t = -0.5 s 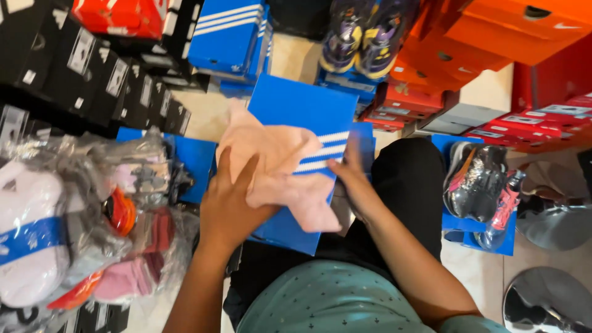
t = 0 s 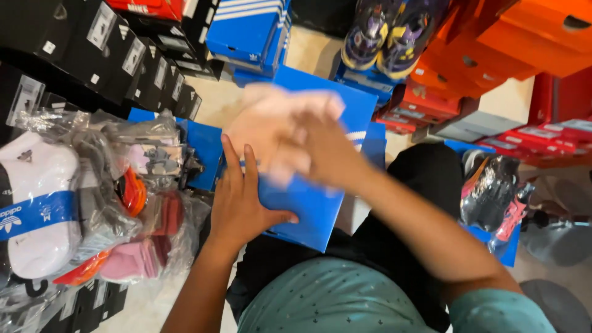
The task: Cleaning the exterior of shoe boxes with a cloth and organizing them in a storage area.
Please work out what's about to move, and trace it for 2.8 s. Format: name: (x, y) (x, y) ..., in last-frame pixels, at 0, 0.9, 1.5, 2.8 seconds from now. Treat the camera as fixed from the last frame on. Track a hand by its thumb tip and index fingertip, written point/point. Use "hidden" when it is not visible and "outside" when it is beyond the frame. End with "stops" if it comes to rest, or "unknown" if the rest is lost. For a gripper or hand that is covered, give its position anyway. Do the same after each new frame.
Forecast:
blue shoe box with white stripes: (303, 159) (266, 147) (290, 163) (341, 138)
pink cloth: (276, 128) (336, 118) (386, 160) (390, 179)
left hand: (298, 218)/(246, 147) (230, 190)/(216, 165) (248, 154)/(259, 125) (315, 131)/(295, 123)
right hand: (293, 168)/(281, 133) (333, 140)/(331, 120) (375, 148)/(368, 144) (385, 151)/(385, 152)

